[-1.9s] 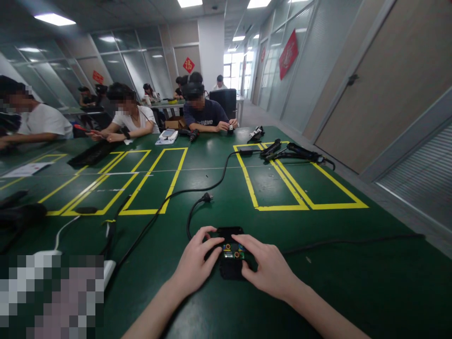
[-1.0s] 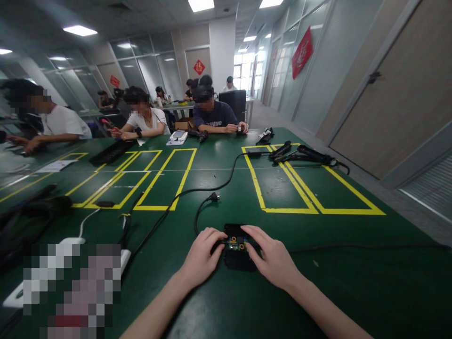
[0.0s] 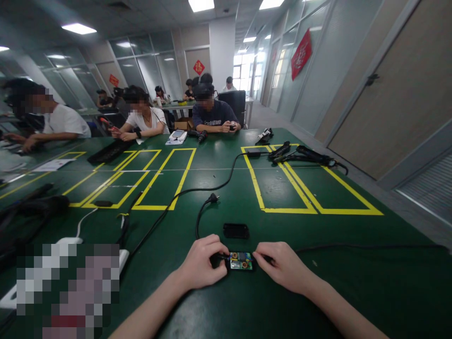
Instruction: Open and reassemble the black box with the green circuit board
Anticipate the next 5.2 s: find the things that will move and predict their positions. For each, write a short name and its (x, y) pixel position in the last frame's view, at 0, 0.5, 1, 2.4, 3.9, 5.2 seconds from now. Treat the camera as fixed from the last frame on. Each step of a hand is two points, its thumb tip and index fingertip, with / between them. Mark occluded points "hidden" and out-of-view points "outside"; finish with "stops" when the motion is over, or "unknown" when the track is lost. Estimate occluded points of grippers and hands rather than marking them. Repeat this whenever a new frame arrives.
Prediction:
black box lid: (236, 231) (236, 231) (236, 231) (236, 231) (238, 239) (238, 250)
left hand: (220, 262)/(228, 260) (219, 266)/(225, 264) (220, 262)/(225, 262) (222, 259)/(226, 261) (225, 256)/(230, 244) (224, 257)/(226, 248)
right hand: (254, 253)/(262, 269) (255, 255)/(259, 269) (254, 252)/(257, 267) (254, 249)/(261, 263) (255, 245)/(243, 231) (253, 250)/(244, 233)

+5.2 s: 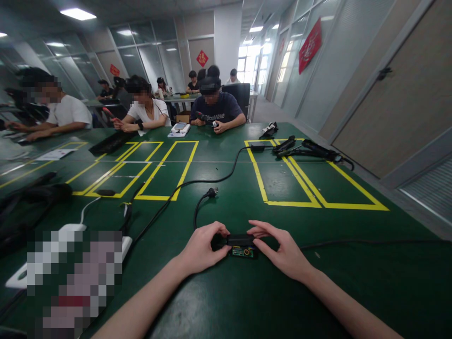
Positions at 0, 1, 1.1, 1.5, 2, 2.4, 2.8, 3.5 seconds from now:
black box lid: (240, 240) (244, 248) (244, 249) (243, 249) (244, 248) (243, 247) (240, 246) (244, 252)
left hand: (226, 247)/(228, 239) (230, 258)/(238, 244) (231, 258)/(238, 245) (234, 261)/(243, 243) (241, 257)/(245, 242) (242, 258)/(244, 240) (241, 250)/(238, 245) (245, 261)/(232, 254)
right hand: (254, 240)/(246, 224) (256, 258)/(245, 248) (256, 258)/(248, 252) (253, 259)/(245, 248) (248, 258)/(241, 245) (249, 255)/(238, 242) (256, 251)/(238, 244) (251, 244)/(246, 250)

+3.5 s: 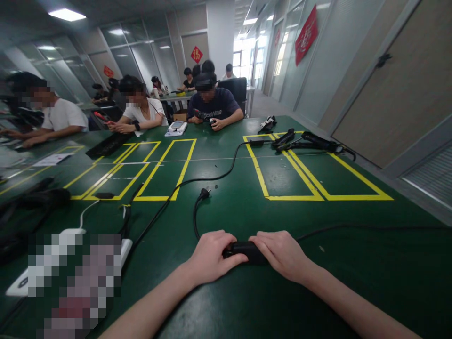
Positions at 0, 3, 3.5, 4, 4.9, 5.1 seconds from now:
green circuit board with power cord: hidden hidden (370, 194) (327, 206) (277, 220) (277, 221)
black box lid: (246, 249) hidden hidden hidden (245, 224) (245, 224)
black box base: (248, 258) hidden hidden hidden (229, 227) (231, 228)
left hand: (248, 258)/(234, 251) (237, 247)/(243, 248) (237, 246)/(242, 248) (236, 246)/(242, 248) (234, 247)/(241, 243) (243, 257)/(245, 235)

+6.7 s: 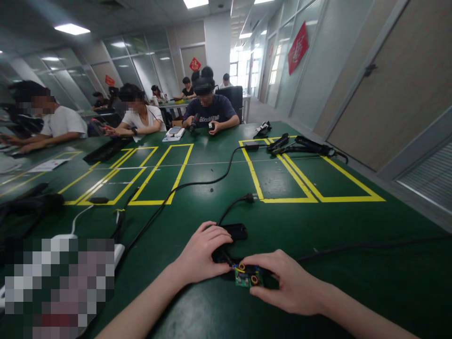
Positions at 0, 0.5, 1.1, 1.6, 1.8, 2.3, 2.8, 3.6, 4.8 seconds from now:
green circuit board with power cord: (247, 276) (242, 254) (237, 247) (239, 251) (238, 250) (239, 249) (238, 250) (239, 250) (243, 265)
black box lid: (234, 232) (234, 232) (234, 232) (230, 229) (231, 228) (234, 220) (234, 230) stops
black box base: (230, 266) (237, 271) (237, 271) (237, 271) (237, 271) (237, 271) (237, 273) (242, 271) (246, 271)
left hand: (232, 266)/(235, 247) (239, 272)/(220, 250) (228, 255)/(211, 255) (221, 252)/(217, 249) (222, 251)/(227, 238) (223, 249)/(227, 231) (225, 249)/(229, 239) (224, 248)/(233, 241) (229, 275)/(229, 269)
right hand: (252, 290)/(237, 271) (246, 264)/(237, 245) (252, 256)/(240, 242) (251, 264)/(237, 234) (251, 265)/(237, 240) (252, 260)/(238, 236) (250, 267)/(237, 236) (260, 269)/(236, 241) (258, 263)/(250, 266)

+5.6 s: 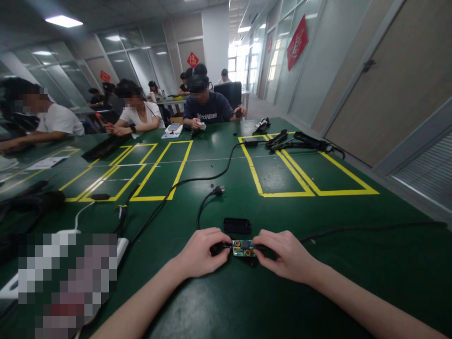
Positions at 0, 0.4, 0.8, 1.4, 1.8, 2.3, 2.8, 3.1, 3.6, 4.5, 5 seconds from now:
black box lid: (237, 226) (237, 226) (240, 231) (239, 226) (239, 226) (239, 226) (239, 226) (239, 226) (241, 228) (245, 233) (245, 239)
black box base: (247, 260) (247, 260) (247, 260) (245, 256) (244, 250) (243, 249) (243, 247) (243, 248) (245, 254) stops
left hand: (227, 251)/(232, 249) (228, 258)/(232, 251) (232, 257)/(232, 252) (234, 259)/(230, 252) (235, 255)/(229, 246) (235, 252)/(226, 247) (233, 250)/(228, 245) (233, 248)/(228, 245) (234, 255)/(233, 230) (234, 257)/(236, 238) (233, 257)/(222, 248)
right hand: (257, 247)/(253, 249) (257, 248)/(255, 252) (256, 249)/(255, 253) (254, 248)/(253, 254) (256, 244)/(252, 245) (257, 242)/(256, 247) (262, 243)/(258, 248) (259, 241)/(259, 250) (260, 228)/(249, 225) (257, 236)/(251, 233) (258, 246)/(253, 243)

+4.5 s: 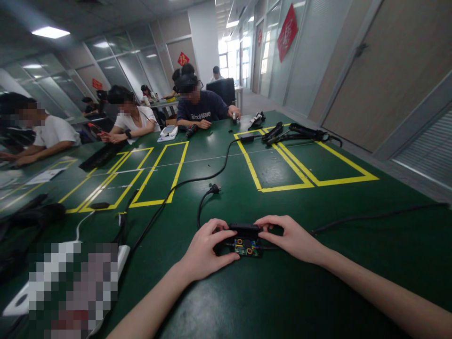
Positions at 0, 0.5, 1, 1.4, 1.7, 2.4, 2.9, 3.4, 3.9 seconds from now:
black box lid: (244, 231) (244, 237) (245, 243) (245, 244) (246, 242) (245, 245) (245, 253) (250, 248) (249, 249)
black box base: (246, 253) (246, 253) (245, 253) (245, 252) (246, 249) (246, 254) (246, 243) (250, 236) (249, 238)
left hand: (236, 255)/(237, 236) (235, 255)/(223, 248) (236, 256)/(229, 249) (236, 256)/(235, 247) (245, 254)/(247, 234) (252, 260)/(246, 233) (251, 257)/(241, 246) (251, 257)/(243, 236) (245, 248)/(245, 237)
right hand: (258, 233)/(252, 230) (260, 243)/(254, 240) (262, 256)/(259, 248) (260, 260)/(256, 250) (248, 249)/(250, 245) (256, 249)/(246, 243) (269, 242)/(247, 231) (259, 247)/(248, 238) (255, 248)/(248, 240)

